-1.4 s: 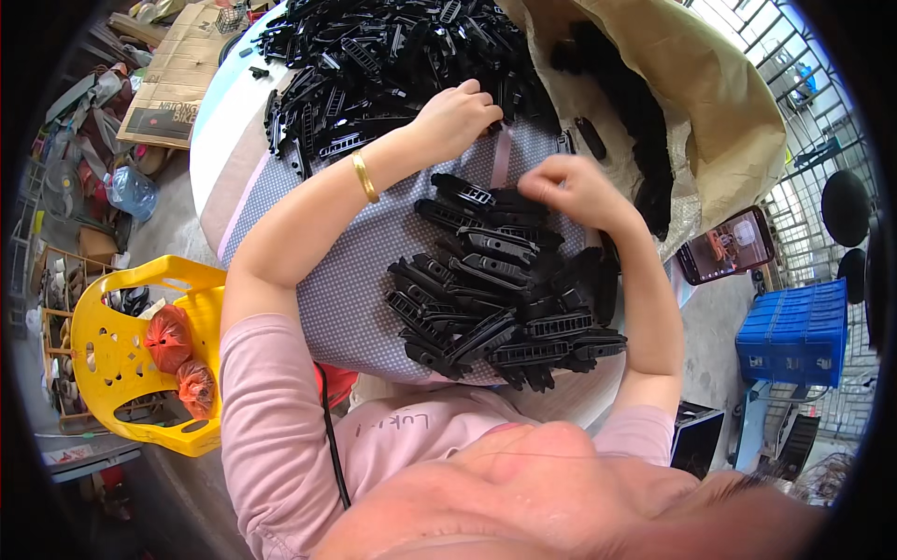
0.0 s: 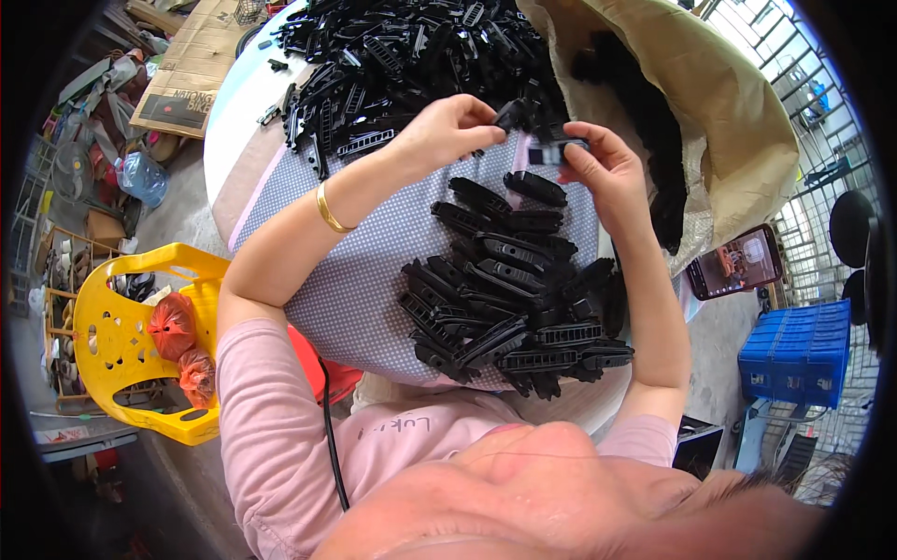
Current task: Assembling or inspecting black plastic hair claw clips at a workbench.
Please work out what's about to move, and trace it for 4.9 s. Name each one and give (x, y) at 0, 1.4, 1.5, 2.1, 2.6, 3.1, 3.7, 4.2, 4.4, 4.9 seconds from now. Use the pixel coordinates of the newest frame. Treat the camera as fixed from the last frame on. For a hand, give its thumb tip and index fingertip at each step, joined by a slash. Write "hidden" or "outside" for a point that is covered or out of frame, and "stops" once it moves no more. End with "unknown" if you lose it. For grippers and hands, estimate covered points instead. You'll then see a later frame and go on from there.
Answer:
black plastic hair clip: (555, 153) (519, 165) (522, 166) (537, 224) stops
black plastic hair clip: hidden hidden hidden (466, 109) (513, 154) (524, 146) (528, 156) (527, 157) (532, 160) (518, 154)
left hand: (501, 136)/(492, 124) (501, 180)/(512, 137) (494, 169)/(503, 123) (468, 107)/(482, 98) (512, 152)/(524, 132) (517, 162)/(515, 131) (517, 169)/(524, 137) (516, 171)/(523, 140) (517, 171)/(526, 137) (517, 169)/(513, 140)
right hand: (569, 148)/(565, 129) (531, 190)/(539, 161) (532, 190)/(539, 161) (577, 163)/(590, 145) (558, 156)/(554, 141) (550, 147)/(538, 143) (530, 189)/(537, 149) (531, 183)/(538, 148) (534, 181)/(541, 146) (535, 170)/(529, 162)

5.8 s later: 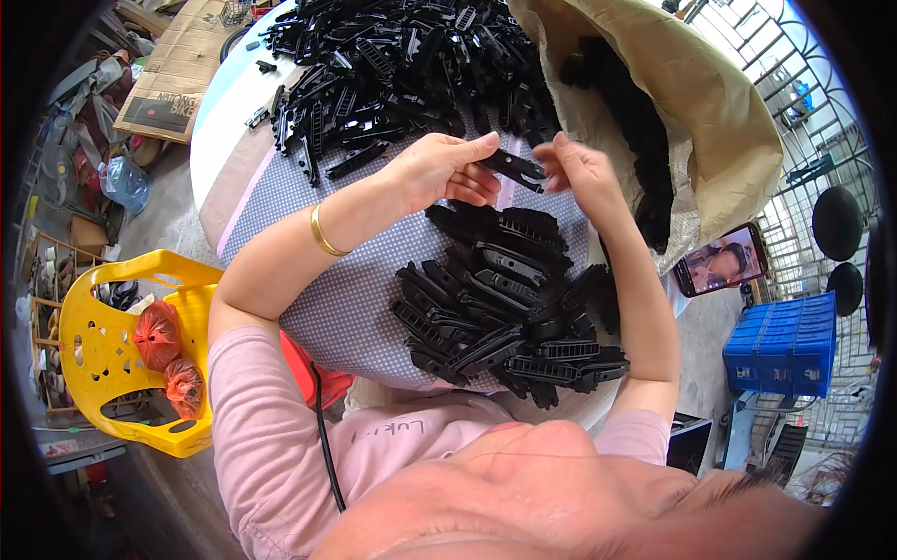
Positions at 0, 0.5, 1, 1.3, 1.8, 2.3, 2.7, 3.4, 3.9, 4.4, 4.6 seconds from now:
black plastic hair clip: (510, 167) (511, 162) (509, 169) (508, 164) (488, 176) hidden hidden hidden hidden hidden hidden
black plastic hair clip: hidden hidden hidden hidden hidden (513, 172) (507, 162) (499, 148) (509, 152) (508, 158) (515, 156)
left hand: (497, 132)/(492, 169) (490, 126)/(493, 158) (499, 142)/(502, 159) (497, 175)/(504, 145) (492, 185)/(482, 158) (504, 176)/(502, 157) (491, 171)/(496, 161) (484, 145)/(497, 142) (513, 171)/(513, 131) (504, 165)/(514, 137) (509, 172)/(519, 141)
right hand: (549, 141)/(536, 155) (554, 172)/(549, 151) (525, 180)/(517, 165) (523, 190)/(526, 158) (540, 176)/(536, 152) (527, 197)/(521, 173) (645, 182)/(647, 179) (530, 153)/(521, 129) (520, 157)/(515, 143) (517, 181)/(521, 143) (519, 185)/(528, 152)

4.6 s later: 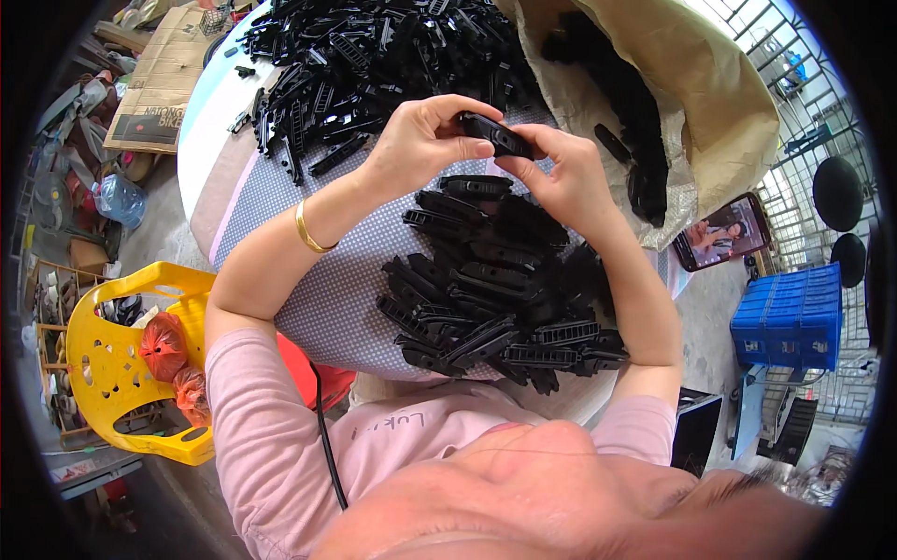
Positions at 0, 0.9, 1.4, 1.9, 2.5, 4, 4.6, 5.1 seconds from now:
pile of assembled black clips: (496, 286) (506, 310) (526, 356) hidden hidden hidden hidden hidden
heap of black plastic clip parts: (381, 67) (381, 67) (381, 67) (381, 67) (381, 67) (392, 78) (414, 126) (395, 96)
left hand: (490, 152)/(498, 119) (510, 236)/(511, 213) (534, 338)/(537, 324) (532, 397)/(536, 385) (491, 221)/(497, 191) (412, 35)/(406, 27) (490, 105)/(489, 79) (535, 306)/(555, 276)
right hand: (502, 165)/(509, 131) (565, 252)/(552, 205) (584, 348)/(577, 293) (599, 298)/(589, 273) unknown

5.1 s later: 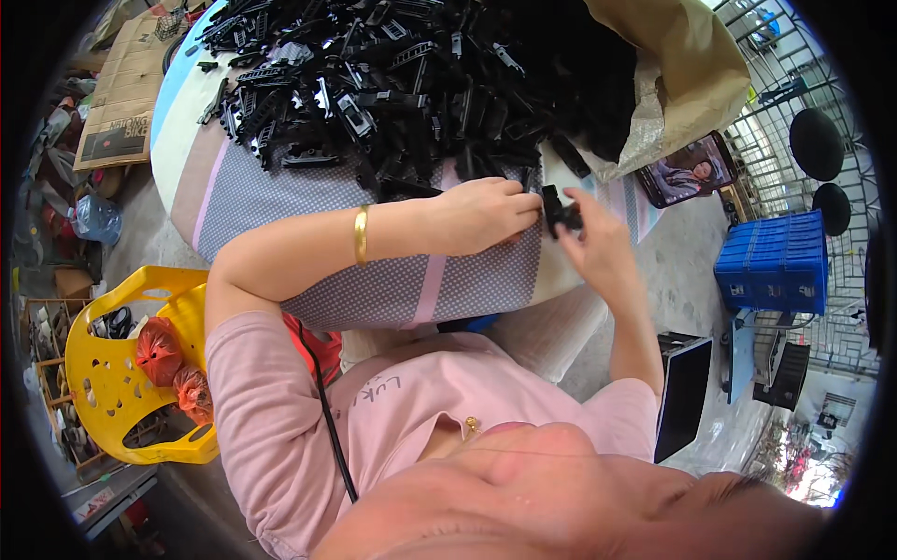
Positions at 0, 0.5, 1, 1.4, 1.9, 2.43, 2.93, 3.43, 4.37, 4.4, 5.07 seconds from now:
black plastic hair clip: hidden hidden (459, 110) (468, 123) (480, 137) (482, 139) (486, 156) (489, 234) stops
black plastic hair clip: hidden hidden hidden hidden hidden hidden hidden (442, 163) (473, 137) (476, 138) (475, 147)
left hand: (509, 249)/(525, 219) (466, 159)/(471, 126) (454, 132)/(467, 108) (457, 120)/(471, 109) (466, 151)/(463, 120) (469, 152)/(477, 119) (475, 168)/(484, 134) (435, 172)/(424, 154) (468, 138)/(483, 129) (469, 140)/(483, 130) (470, 161)/(476, 136)
right hand: (567, 221)/(572, 195) (542, 152)/(543, 118) (516, 106)/(513, 75) (500, 148)/(475, 127) (486, 154)/(498, 107) (484, 151)/(506, 91) (499, 191)/(503, 164) (488, 181)/(468, 170) (498, 147)/(501, 94) (494, 148)/(497, 97) (502, 152)/(495, 137)

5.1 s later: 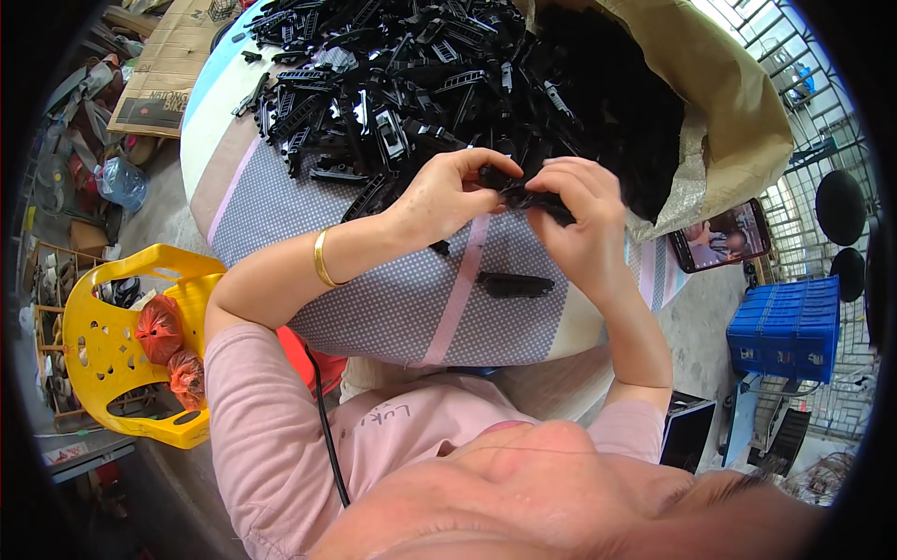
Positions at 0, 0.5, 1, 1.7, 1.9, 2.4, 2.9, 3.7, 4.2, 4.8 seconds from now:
black plastic hair clip: (516, 192) (523, 180) (526, 193) (511, 291) stops
black plastic hair clip: hidden hidden hidden hidden (484, 163) (489, 157) (503, 180) (518, 190) (516, 247) (505, 272)
left hand: (507, 204)/(516, 177) (500, 197)/(511, 162) (504, 197)/(519, 158) (429, 247)/(444, 226) (482, 185)/(491, 165) (481, 130)/(501, 130) (496, 155)/(497, 156) (492, 202)/(518, 160) (500, 264)/(524, 232) (499, 183)/(510, 160)
right hand: (542, 199)/(537, 184) (516, 198)/(536, 162) (515, 213)/(530, 158) (539, 248)/(537, 232) (576, 188)/(569, 165) (527, 181)/(513, 143) (508, 195)/(517, 164) (519, 207)/(530, 163) (560, 188)/(551, 164) (567, 161)/(565, 137)

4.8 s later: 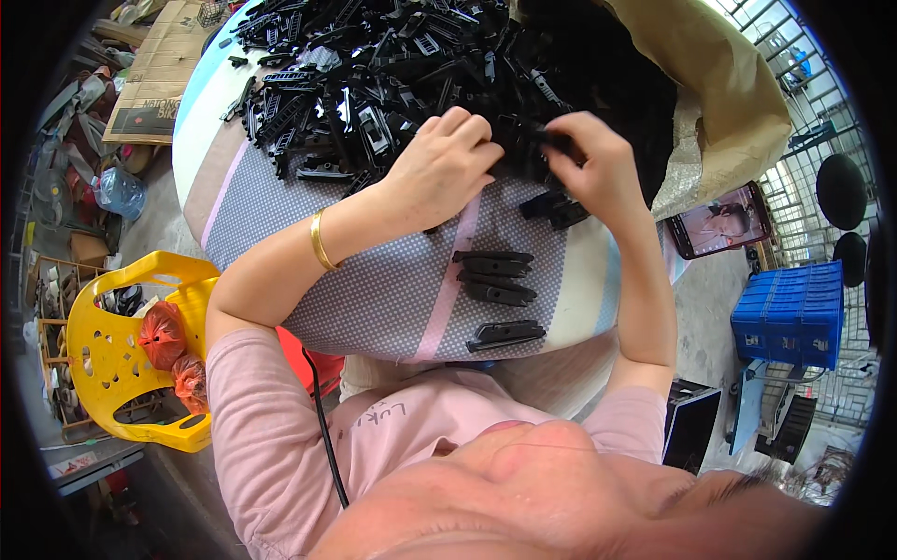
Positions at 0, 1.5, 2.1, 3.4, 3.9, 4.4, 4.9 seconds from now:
black plastic hair clip: (493, 140) (496, 158) (513, 270) (524, 288) stops
black plastic hair clip: hidden hidden hidden (482, 124) (509, 150) (508, 177) (509, 239)
left hand: (486, 174)/(496, 150) (489, 167)/(496, 136) (495, 283)/(508, 256) (470, 117)/(494, 115) (496, 160)/(503, 135) (486, 187)/(505, 150) (487, 258)/(511, 224)
right hand: (555, 149)/(551, 124) (499, 194)/(506, 143) (551, 227)/(532, 189) (522, 176)/(519, 151) (521, 162)/(529, 143) (511, 200)/(514, 152) (560, 260)/(540, 188)

